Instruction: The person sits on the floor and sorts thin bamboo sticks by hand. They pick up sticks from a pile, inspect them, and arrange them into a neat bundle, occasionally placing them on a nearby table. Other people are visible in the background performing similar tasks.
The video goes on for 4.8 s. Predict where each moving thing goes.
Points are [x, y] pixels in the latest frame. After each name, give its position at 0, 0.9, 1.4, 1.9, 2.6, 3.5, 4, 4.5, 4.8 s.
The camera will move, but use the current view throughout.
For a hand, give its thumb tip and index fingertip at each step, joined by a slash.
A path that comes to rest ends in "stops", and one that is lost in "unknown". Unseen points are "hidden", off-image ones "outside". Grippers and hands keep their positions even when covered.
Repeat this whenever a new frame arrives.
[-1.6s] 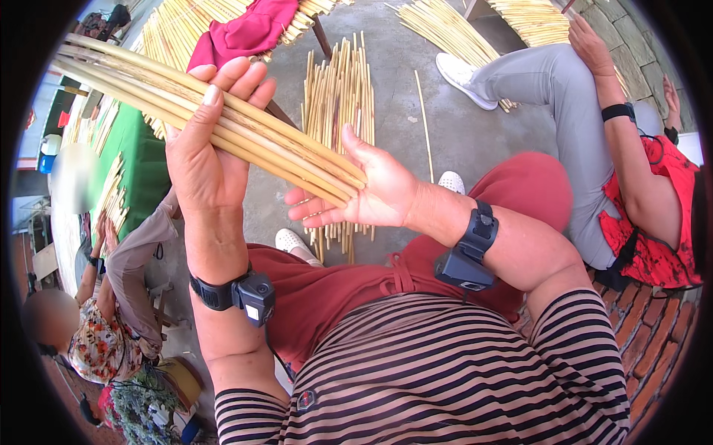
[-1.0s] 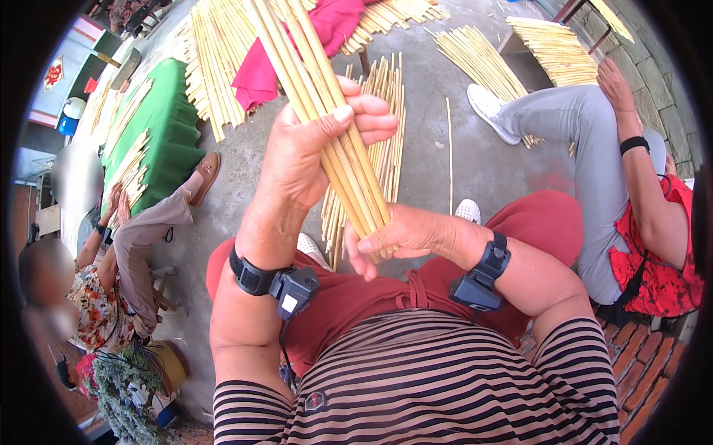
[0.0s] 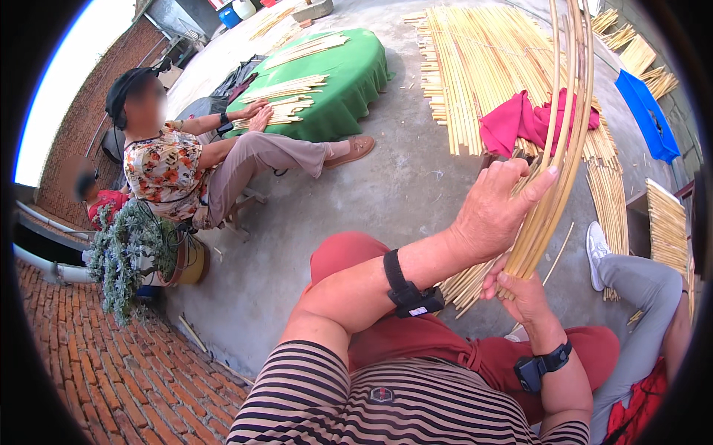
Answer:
bundle of bamboo sticks: [557, 172] [638, 316] [638, 305] [624, 294] [617, 292] [634, 296] [638, 286] [625, 279] [636, 296]
pile of bamboo sticks: [474, 278] [474, 278] [474, 278] [532, 227] [515, 236] [496, 234] stops
tan bamboo stick: hidden hidden hidden hidden [576, 199] [570, 204] [535, 223] [619, 251] hidden
left hand: [529, 209]/[550, 171] [550, 301]/[566, 283] [458, 249]/[438, 219] [478, 257]/[475, 225] [494, 279]/[504, 255] [496, 233]/[492, 233] [582, 240]/[583, 230] [664, 209]/[659, 192] [508, 247]/[507, 241]
right hand: [503, 273]/[493, 270] [648, 309]/[639, 294] [650, 301]/[645, 296] [639, 289]/[634, 287] [632, 287]/[626, 286] [636, 291]/[629, 289] [618, 279]/[613, 268] [609, 277]/[604, 267] [636, 284]/[634, 275]

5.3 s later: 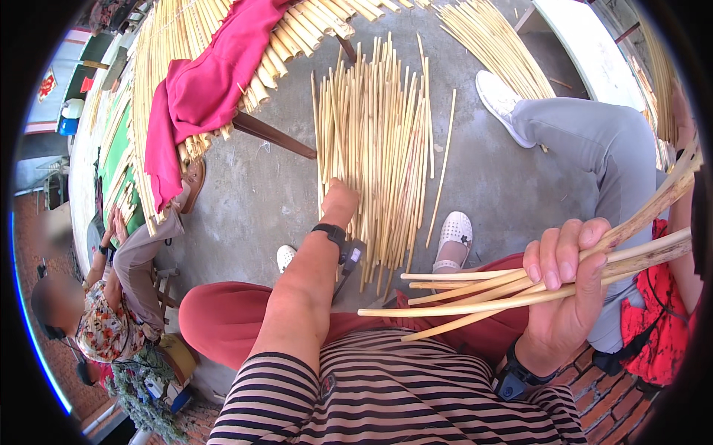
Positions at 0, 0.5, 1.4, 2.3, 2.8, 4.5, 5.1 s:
bundle of bamboo sticks: [563, 276] [572, 306] [565, 265] [596, 273] [592, 258] [529, 226] [593, 306]
tan bamboo stick: [340, 167] [351, 194] hidden hidden hidden hidden hidden
tan bamboo stick: [430, 117] [430, 117] [430, 117] [438, 137] [442, 147] [439, 184] hidden
left hand: [355, 194]/[337, 186] [350, 205]/[354, 200] [426, 274]/[451, 168] [435, 175]/[440, 169] [424, 208]/[425, 205] [470, 243]/[476, 230] [412, 199]/[404, 179]
right hand: [611, 259]/[586, 236] [565, 299]/[561, 266] [537, 269]/[537, 233] [624, 265]/[622, 255] [607, 260]/[608, 248] [480, 250]/[487, 213] [612, 295]/[628, 270]

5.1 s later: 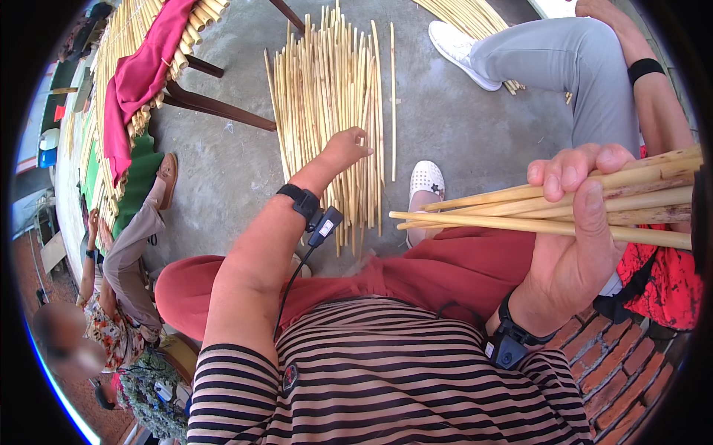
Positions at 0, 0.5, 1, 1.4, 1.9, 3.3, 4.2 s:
bundle of bamboo sticks: [568, 202] [544, 164] [540, 173] [556, 195] [406, 151] [480, 226] [481, 196]
thin pale bamboo stick: [393, 100] [393, 100] [389, 110] [408, 121] hidden hidden hidden
pale bamboo stick: [380, 100] [380, 100] [389, 112] [398, 125] hidden hidden hidden
left hand: [372, 151]/[362, 134] [401, 138]/[391, 123] [385, 142]/[379, 135] [396, 145]/[401, 144] [368, 208]/[388, 187] [311, 168]/[307, 163] [339, 201]/[335, 182]
right hand: [590, 182]/[603, 148] [582, 139]/[581, 124] [580, 151]/[585, 135] [586, 175]/[579, 153] [396, 113]/[385, 84] [572, 202]/[602, 133] [506, 188]/[526, 124]

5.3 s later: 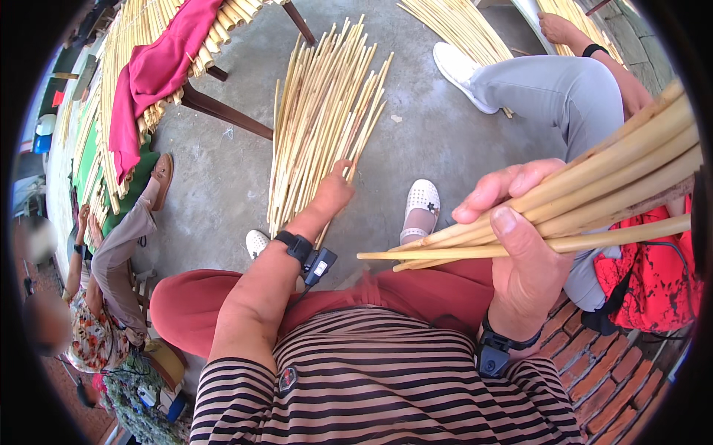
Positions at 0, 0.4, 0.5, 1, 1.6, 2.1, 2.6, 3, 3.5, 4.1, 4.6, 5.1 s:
bundle of bamboo sticks: [546, 211] [456, 169] [421, 177] [484, 198] [517, 202] [535, 205] [500, 188] [506, 195] [545, 234] [515, 213] [531, 220] [521, 220]
brownish bamboo stick: [354, 150] [290, 224] [246, 266] [489, 136] [505, 185] [546, 169] [515, 122] hidden hidden hidden hidden hidden
pale bamboo stick: hidden hidden hidden hidden [347, 165] [347, 170] [356, 177] [477, 154] [549, 196] [559, 196] [553, 172] [541, 151]
red-streaked bamboo stick: hidden hidden hidden hidden [357, 145] [357, 145] [357, 145] [357, 145] [357, 145] [357, 145] [358, 160] [339, 177]
left hand: [349, 187]/[351, 170] [282, 254]/[306, 216] [241, 299]/[282, 241] [299, 127]/[312, 107] [346, 196]/[337, 188] [346, 201]/[349, 200] [354, 189]/[371, 185] [432, 220]/[432, 207] [333, 203]/[330, 198] [336, 200]/[327, 195] [347, 188]/[351, 173] [322, 211]/[326, 185]
right hand: [502, 208]/[521, 175] [406, 187]/[404, 153] [374, 200]/[368, 166] [459, 177]/[476, 126] [527, 183]/[537, 153] [515, 196]/[525, 155] [476, 173]/[477, 142] [495, 184]/[493, 150] [555, 209]/[576, 166] [550, 200]/[557, 156] [530, 204]/[533, 161] [525, 200]/[530, 161]

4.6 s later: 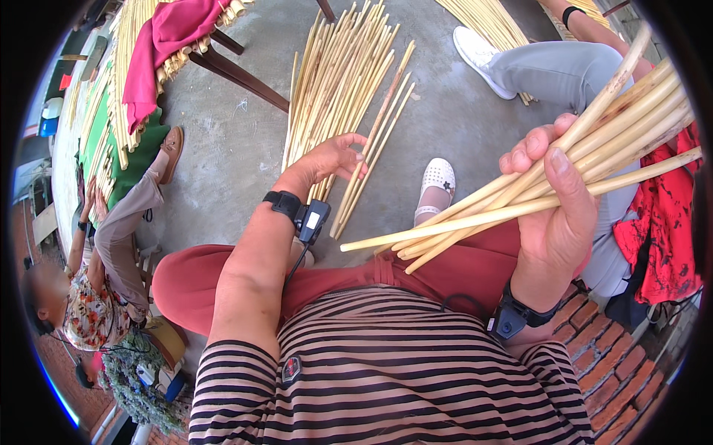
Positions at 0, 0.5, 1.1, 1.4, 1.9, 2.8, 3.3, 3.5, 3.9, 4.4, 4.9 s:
bundle of bamboo sticks: [557, 172] [547, 175] [534, 195] [535, 180] [567, 193] [469, 40] outside [215, 127] [165, 167] [93, 134] [114, 145]
pale bamboo stick: [574, 133] [561, 115] [564, 157] [566, 163] [583, 155] hidden hidden hidden hidden hidden hidden
red-streaked bamboo stick: [375, 128] [357, 136] [410, 89] stops
pale bamboo stick: [379, 150] [379, 150] [379, 150] [379, 150] [368, 147] [423, 13] hidden hidden hidden hidden hidden
left hand: [362, 159]/[367, 145] [335, 183]/[340, 158] [350, 196]/[352, 195] [355, 202]/[344, 199] [349, 202]/[347, 202] [377, 200]/[387, 193] [351, 205]/[355, 140] [251, 312]/[284, 41] [254, 310]/[242, 169] [61, 139]/[88, 99] [62, 177]/[94, 73]
right hand: [556, 154]/[556, 116] [552, 150]/[553, 116] [553, 171]/[553, 131] [558, 166]/[557, 128] [562, 184]/[565, 143] [424, 120]/[428, 89] [369, 139]/[380, 79] [305, 207]/[281, 156] [295, 266]/[262, 239] [213, 217]/[214, 125] [195, 206]/[199, 188]

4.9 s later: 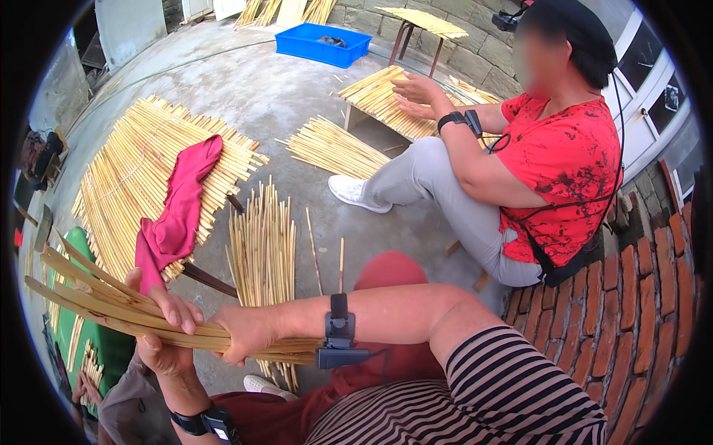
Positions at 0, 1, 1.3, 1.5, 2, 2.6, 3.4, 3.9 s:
bundle of bamboo sticks: [167, 326] [185, 275] [271, 197] [308, 219] [320, 269] [264, 271] [256, 290] [229, 319]
left hand: [156, 338]/[146, 275] [202, 272]/[169, 224] [320, 305]/[288, 267] [336, 320]/[324, 294] [331, 327]/[319, 290] [301, 287]/[266, 263] [285, 286]/[277, 283] [176, 300]/[170, 282]
right hand: [228, 364]/[224, 354] [220, 300]/[207, 280] [263, 217]/[260, 210] [286, 208]/[283, 205] [297, 220]/[294, 215] [277, 312]/[265, 293] [297, 324]/[274, 296] [328, 347]/[290, 345]

